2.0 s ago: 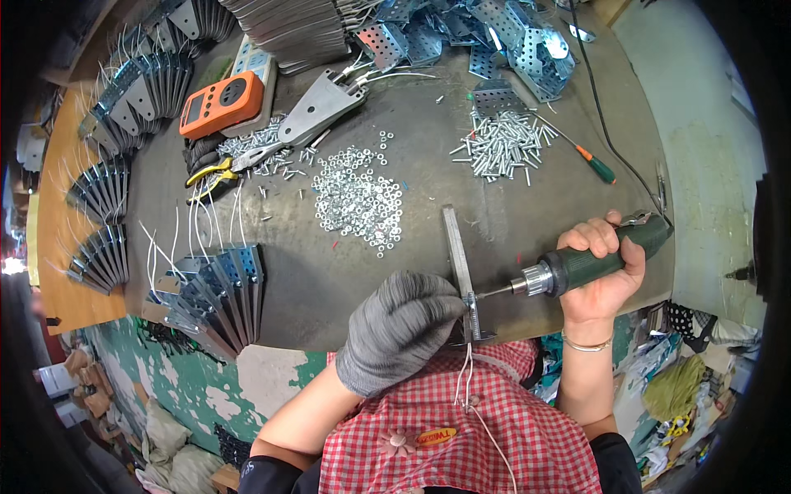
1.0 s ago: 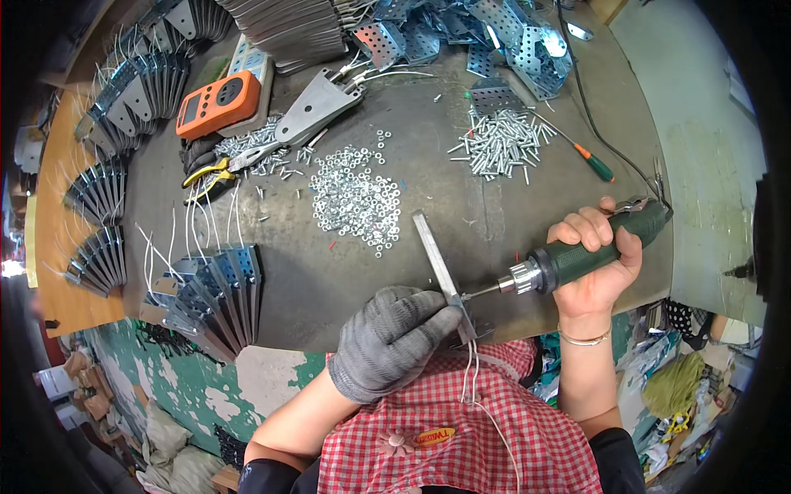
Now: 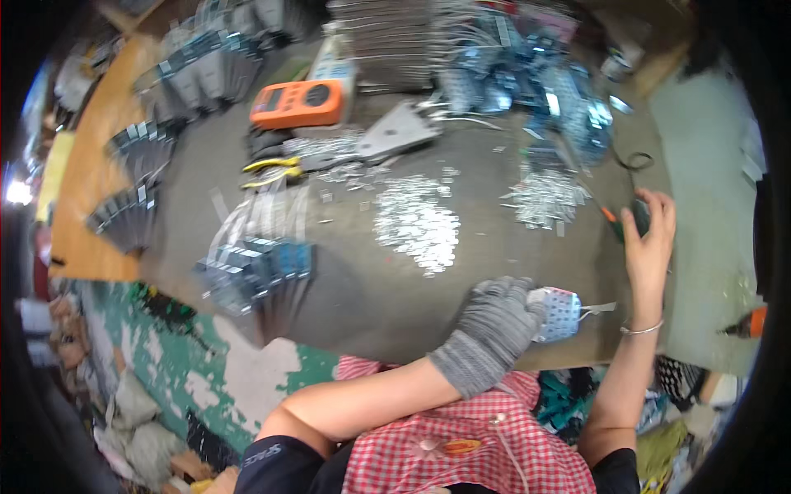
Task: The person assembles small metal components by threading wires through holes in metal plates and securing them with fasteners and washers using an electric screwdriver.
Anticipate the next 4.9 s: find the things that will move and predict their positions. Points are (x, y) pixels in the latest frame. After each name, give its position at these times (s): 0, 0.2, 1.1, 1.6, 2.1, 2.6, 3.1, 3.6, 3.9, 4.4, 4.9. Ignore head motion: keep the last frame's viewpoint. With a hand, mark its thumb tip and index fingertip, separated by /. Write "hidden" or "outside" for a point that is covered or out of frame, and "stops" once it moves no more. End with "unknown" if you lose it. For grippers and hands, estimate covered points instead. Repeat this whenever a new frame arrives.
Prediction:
green electric screwdriver: (637, 220) (658, 257) stops
wired metal plate with brackets attached: (544, 314) (471, 325) (225, 314) stops
tapered metal plate with two wires: hidden hidden hidden (447, 176) (458, 319) (461, 308) (467, 309) (459, 312) (460, 316) (478, 328) (577, 278)
perforated blue metal bracket: (544, 157) (544, 157) (517, 262) (529, 279) (463, 280) (474, 254) (478, 257) (469, 254) (468, 261) (493, 271) (577, 237)
left hand: (529, 324)/(529, 302) (446, 354)/(448, 307) (415, 313)/(391, 268) (450, 187)/(433, 152) (453, 280)/(458, 278) (437, 267)/(462, 275) (438, 269)/(457, 276) (430, 268)/(452, 284) (433, 277)/(451, 286) (460, 288)/(466, 296) (549, 252)/(551, 232)
right hand: (630, 214)/(641, 192) (574, 150)/(572, 133) (534, 255)/(537, 245) (553, 278)/(560, 268) (561, 242)/(570, 226) (572, 226)/(574, 197) (518, 283)/(519, 269) (516, 292)/(514, 282) (510, 289)/(510, 278) (499, 300)/(508, 285) (565, 293)/(587, 249)

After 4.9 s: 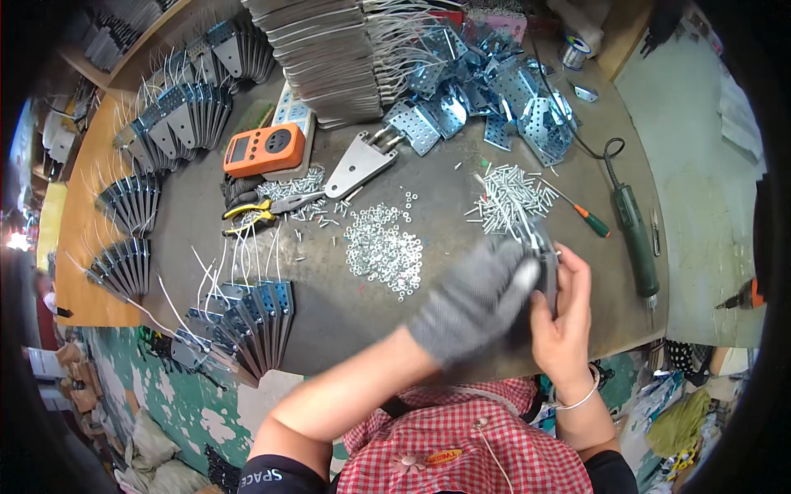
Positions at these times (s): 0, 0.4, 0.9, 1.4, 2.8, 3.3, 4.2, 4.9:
green electric screwdriver: (637, 242) (637, 242) (637, 242) (637, 242) (637, 242) (637, 242) (604, 259) (598, 265)
tapered metal plate with two wires: (545, 282) (540, 297) (501, 316) (475, 346) (508, 319) (492, 322) (486, 328) (496, 334)
perforated blue metal bracket: (540, 241) (535, 263) (492, 278) (471, 284) hidden (490, 284) (484, 280) (493, 281)
perforated blue metal bracket: hidden hidden (445, 339) (457, 307) (496, 268) (474, 281) (464, 281) (472, 282)
left hand: (511, 260)/(511, 240) (422, 117)/(418, 96) (423, 330)/(421, 321) (437, 313)/(426, 306) (393, 306)/(391, 301) (475, 315)/(465, 301) (474, 322)/(490, 300) (483, 321)/(500, 296)
right hand: (535, 298)/(552, 251) (537, 310)/(550, 278) (495, 326)/(504, 295) (477, 338)/(483, 305) (516, 314)/(519, 278) (483, 335)/(494, 300) (627, 239)/(615, 216) (621, 249)/(615, 228)

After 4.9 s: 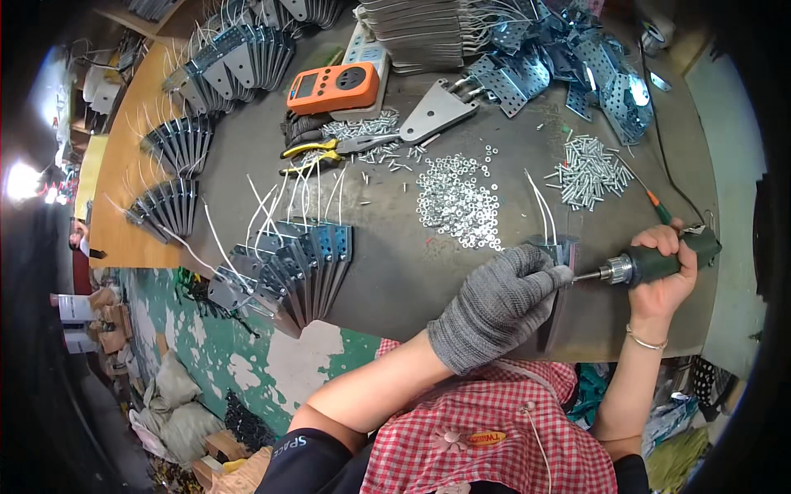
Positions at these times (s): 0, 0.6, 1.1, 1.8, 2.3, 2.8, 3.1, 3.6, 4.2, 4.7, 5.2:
green electric screwdriver: (661, 259) (660, 262) (656, 266) (648, 271) (640, 258) (645, 284) (647, 286) (653, 285) (677, 262) (694, 252) (694, 252)
stack of assembled wired plates: (300, 272) (300, 272) (300, 272) (300, 272) (300, 272) (300, 272) (300, 272) (300, 272) (300, 272) (300, 272) (325, 270)
tapered metal plate with two wires: (559, 311) (556, 309) (557, 302) (465, 307) (543, 267) (536, 267) (541, 265) (544, 264) (539, 266) (234, 343) (310, 319)
perforated blue metal bracket: (565, 253) (563, 253) (568, 255) (553, 294) (541, 318) (534, 322) (544, 320) (547, 321) (557, 317) hidden hidden
perforated blue metal bracket: (544, 251) (544, 250) (547, 253) (497, 292) (532, 318) (526, 320) (535, 320) (540, 320) (548, 318) (234, 320) (310, 297)
left hand: (549, 294)/(572, 270) (542, 293)/(564, 273) (557, 308)/(573, 280) (511, 336)/(502, 272) (498, 271)/(501, 262) (513, 312)/(512, 295) (526, 311)/(523, 294) (517, 341)/(541, 314) (526, 293)/(549, 271) (312, 334)/(188, 321) (241, 297)/(304, 260)
right hand: (685, 246)/(682, 224) (680, 250)/(679, 227) (680, 252)/(679, 231) (675, 256)/(671, 227) (666, 246)/(663, 216) (676, 274)/(674, 246) (677, 278)/(676, 250) (677, 276)/(677, 246) (691, 249)/(680, 217) (638, 254)/(656, 211) (299, 356)/(324, 292)

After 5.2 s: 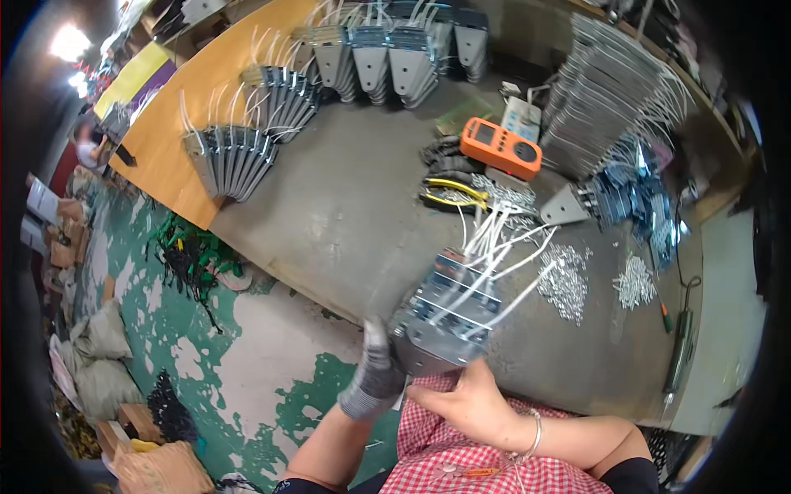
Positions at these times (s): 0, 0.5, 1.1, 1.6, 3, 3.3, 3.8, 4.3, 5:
stack of assembled wired plates: (451, 309) (339, 174) (327, 95) (316, 98) hidden hidden hidden hidden hidden
tapered metal plate with two wires: (428, 353) (332, 198) (317, 104) (305, 108) hidden hidden hidden hidden hidden
perforated blue metal bracket: (435, 331) (329, 161) (315, 74) (306, 76) hidden hidden hidden hidden hidden
tapered metal plate with two wires: hidden hidden hidden hidden (567, 370) (551, 351) (550, 360) (549, 351) (559, 344)
perforated blue metal bracket: hidden hidden hidden hidden (578, 343) (562, 308) (563, 319) (562, 309) (573, 302)
perforated blue metal bracket: hidden hidden hidden hidden (644, 286) (623, 284) (618, 264) (610, 249) (610, 249)
left hand: (355, 310)/(417, 292) (285, 193)/(335, 181) (305, 140)/(308, 134) (298, 137)/(300, 135) (580, 350)/(566, 338) (558, 313)/(553, 314) (543, 318)/(551, 326) (544, 313)/(548, 318) (552, 308)/(552, 306)
right hand: (413, 390)/(443, 329) (325, 227)/(338, 195) (291, 126)/(303, 126) (278, 145)/(298, 142) (617, 342)/(623, 331) (626, 297)/(629, 286) (632, 290)/(631, 276) (627, 317)/(627, 307) (627, 303)/(628, 295)

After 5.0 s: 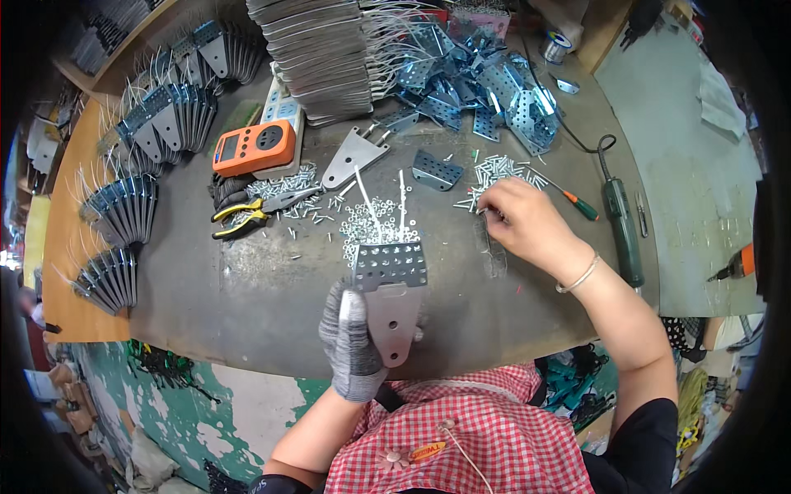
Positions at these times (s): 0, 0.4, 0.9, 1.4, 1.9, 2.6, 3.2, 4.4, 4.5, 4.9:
tapered metal plate with two wires: (393, 321) (390, 322) (416, 319) (425, 325) (457, 334) (522, 294) (476, 332) (467, 338) (468, 336) (501, 310)
perforated blue metal bracket: (391, 266) (386, 267) (411, 259) (421, 265) (470, 260) (518, 255) (470, 271) hidden hidden hidden
perforated blue metal bracket: (436, 170) (436, 170) (436, 170) (436, 170) (436, 170) (459, 310) (455, 296) (448, 289) (451, 286) (488, 261)
small silver screw: hidden (455, 204) (450, 268) (443, 279) hidden hidden hidden hidden hidden hidden
left hand: (350, 292)/(372, 278) (344, 292)/(375, 281) (372, 287)/(407, 282) (388, 291)/(413, 291) (441, 303)/(452, 290) (448, 307)/(451, 291) (440, 293)/(437, 276) (423, 287)/(427, 271) (424, 284)/(424, 268) (427, 283)/(424, 281)
right hand: (498, 218)/(495, 209) (480, 223)/(476, 213) (455, 275)/(452, 263) (464, 294)/(453, 278) (462, 302)/(460, 276) (518, 307)/(533, 272) (477, 331)/(479, 287) (474, 335)/(462, 293) (478, 331)/(464, 290) (507, 308)/(509, 266)

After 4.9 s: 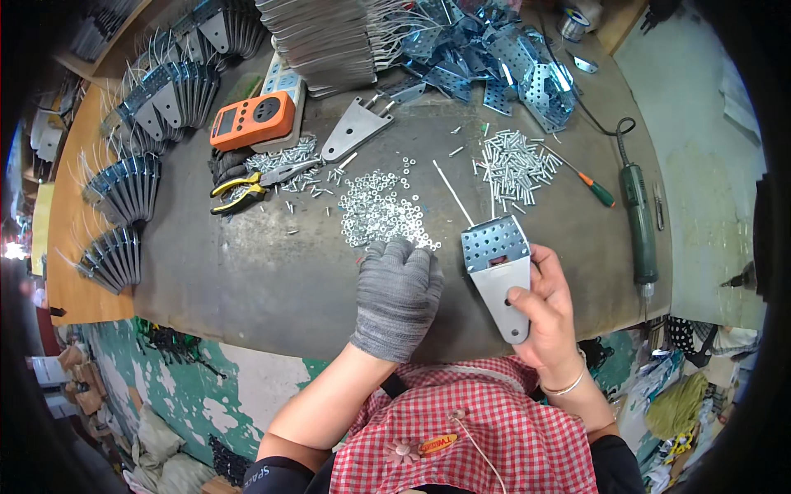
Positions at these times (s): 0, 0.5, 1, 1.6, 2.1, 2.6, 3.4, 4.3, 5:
green electric screwdriver: (640, 226) (640, 226) (643, 219) (595, 239) (593, 239) (591, 243) (587, 240) (597, 258) (597, 255)
tapered metal plate with two wires: (506, 296) (483, 314) (483, 313) (483, 315) (482, 314) (485, 317) (471, 260) (472, 256) (480, 256)
perforated blue metal bracket: hidden (474, 257) (476, 254) (477, 254) (476, 255) (476, 259) (480, 310) (483, 310) (494, 305)
perforated blue metal bracket: (494, 242) (457, 255) (459, 251) (459, 252) (460, 253) (460, 255) (472, 311) (476, 310) (487, 306)
left hand: (429, 263)/(425, 260) (465, 298)/(476, 274) (467, 297)/(488, 276) (462, 296)/(480, 270) (465, 298)/(483, 280) (469, 302)/(491, 287) (464, 328)/(465, 308) (462, 306)/(458, 289) (482, 325)/(472, 265)
right hand: (512, 294)/(517, 249) (472, 327)/(496, 275) (634, 230)/(642, 210) (623, 220)/(611, 197) (622, 221)/(610, 199) (623, 224)/(610, 199) (618, 222)/(605, 197) (627, 239)/(617, 218) (626, 234)/(616, 219)

